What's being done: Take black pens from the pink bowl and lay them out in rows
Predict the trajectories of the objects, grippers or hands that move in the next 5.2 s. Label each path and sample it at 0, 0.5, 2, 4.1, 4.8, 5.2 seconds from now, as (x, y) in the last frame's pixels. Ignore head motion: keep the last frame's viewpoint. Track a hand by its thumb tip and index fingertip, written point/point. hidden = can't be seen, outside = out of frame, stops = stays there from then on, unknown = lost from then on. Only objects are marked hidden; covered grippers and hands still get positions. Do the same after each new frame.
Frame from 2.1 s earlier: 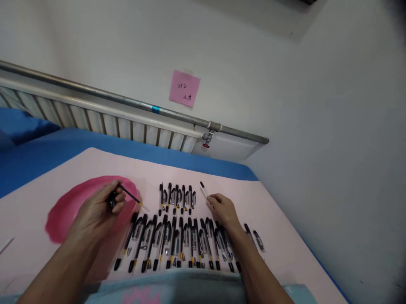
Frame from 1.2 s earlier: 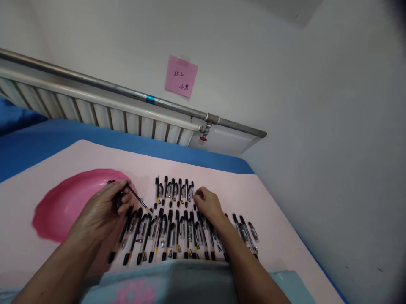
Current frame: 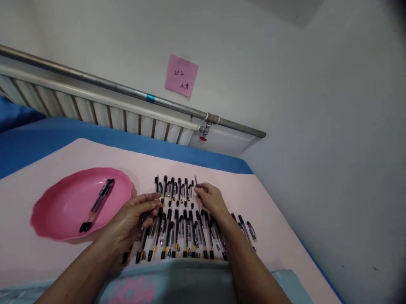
clear pen cap with black clip: (141, 222) (145, 223) (149, 222) (196, 191) stops
black gel pen: (95, 205) (95, 205) (95, 205) (102, 186) (150, 206) (149, 207)
clear pen cap with black clip: hidden hidden hidden hidden (141, 190) (101, 176)
left hand: (158, 205)/(160, 196) (157, 206)/(162, 197) (160, 202)/(162, 193) (113, 182)/(110, 184) (138, 180)/(143, 180) (97, 171)/(98, 169)
right hand: (195, 188)/(193, 189) (198, 188)/(195, 191) (183, 200)/(178, 203) (201, 185)/(199, 189) (159, 222)/(159, 228) (160, 223)/(160, 228)

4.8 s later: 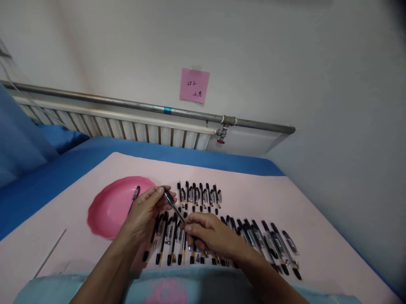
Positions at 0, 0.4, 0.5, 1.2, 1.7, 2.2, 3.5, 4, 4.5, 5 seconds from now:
black gel pen: (177, 211) (176, 213) (177, 211) (179, 211) (181, 211) (183, 212) (182, 210) (181, 212) (230, 194) (223, 198)
clear pen cap with black clip: (168, 197) (134, 184) (134, 192) hidden hidden hidden (146, 201) (152, 209) (145, 204) (151, 208)
thin black pen refill: hidden hidden hidden hidden hidden hidden hidden hidden (167, 200) (174, 207)
left hand: (164, 187)/(168, 187) (131, 180)/(132, 179) (136, 182)/(136, 181) (167, 189)/(172, 189) (167, 190)/(171, 188) (166, 189)/(170, 187) (153, 187)/(153, 184) (160, 188)/(161, 189) (155, 188)/(153, 187) (163, 190)/(162, 191)
right hand: (186, 227)/(187, 233) (187, 228)/(187, 233) (186, 225)/(188, 231) (183, 228)/(186, 227) (187, 214)/(184, 221) (187, 213)/(184, 226) (188, 216)/(190, 216) (189, 220)/(190, 225) (231, 194)/(227, 195) (226, 198)/(222, 198)

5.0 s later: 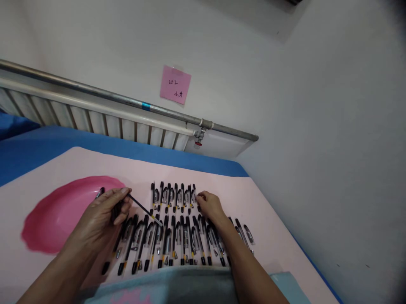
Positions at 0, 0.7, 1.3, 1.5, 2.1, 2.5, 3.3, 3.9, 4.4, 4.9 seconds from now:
clear pen cap with black clip: (115, 211) (133, 222) (136, 227) (136, 226) (146, 233) (146, 232) (149, 225) (206, 193) (198, 195) (198, 195)
thin black pen refill: (143, 209) (159, 213) (201, 194) hidden hidden hidden hidden hidden hidden hidden
black gel pen: (100, 193) (100, 193) (100, 193) (100, 193) (100, 193) (100, 193) (100, 193) (100, 193) (100, 193) (88, 210)
left hand: (131, 190)/(130, 191) (148, 198)/(149, 201) (149, 210)/(152, 201) (148, 209)/(151, 200) (159, 214)/(162, 203) (159, 214)/(163, 208) (155, 205)/(159, 198) (142, 194)/(147, 190) (98, 181)/(98, 179) (96, 206)/(87, 209)
right hand: (199, 197)/(196, 197) (170, 222)/(163, 224) (203, 200)/(199, 201) (203, 199)/(199, 200) (159, 224)/(150, 218) (193, 202)/(188, 203) (176, 214)/(171, 216) (203, 194)/(201, 193) (205, 194)/(202, 198) (198, 190)/(197, 194)

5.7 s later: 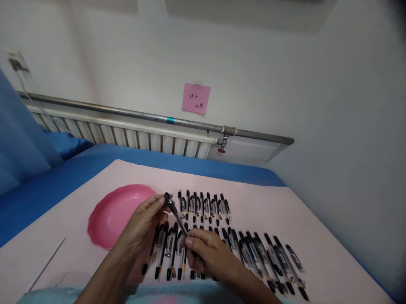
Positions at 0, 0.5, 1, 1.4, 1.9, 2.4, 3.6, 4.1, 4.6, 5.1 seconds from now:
black gel pen: (178, 217) (172, 221) (181, 226) (178, 227) (180, 224) (181, 223) (179, 221) (181, 223) (229, 211) (236, 213)
clear pen cap with black clip: (169, 202) (162, 203) (147, 229) hidden hidden hidden (150, 217) (158, 222) (165, 227) (173, 233)
left hand: (167, 198)/(172, 198) (157, 194)/(159, 191) (164, 199)/(170, 197) (168, 201)/(173, 202) (166, 199)/(172, 199) (167, 198)/(173, 198) (160, 194)/(163, 194) (170, 201)/(173, 200) unknown
right hand: (187, 238)/(184, 249) (184, 244)/(185, 258) (188, 237)/(183, 252) (183, 244)/(186, 255) (186, 238)/(189, 238) (186, 233)/(188, 240) (186, 234)/(191, 240) (186, 232)/(191, 244) (234, 217)/(230, 220) (239, 213)/(236, 213)

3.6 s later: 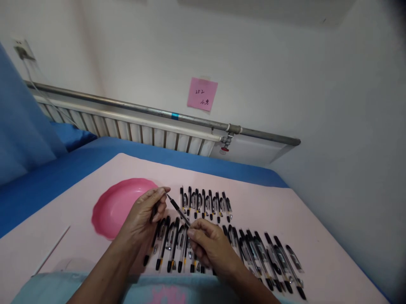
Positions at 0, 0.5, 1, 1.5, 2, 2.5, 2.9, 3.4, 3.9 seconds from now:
black gel pen: (183, 216) (185, 218) (232, 209) (238, 211) (252, 211) (252, 211) (252, 211) (252, 211) hidden
clear pen cap with black clip: (154, 210) (161, 216) (169, 221) (176, 227) (197, 228) (214, 229) (217, 234) (214, 229) (213, 231)
thin black pen refill: hidden hidden hidden (198, 225) (237, 226) (244, 205) hidden hidden hidden
left hand: (164, 189)/(167, 189) (174, 196)/(177, 195) unknown
right hand: (189, 229)/(194, 235) (189, 227)/(194, 239) (236, 216)/(232, 218) (241, 212)/(238, 211) (241, 222)/(235, 226) (244, 207)/(240, 207) (241, 207)/(237, 208) (226, 222)/(218, 219) (239, 209)/(234, 208)

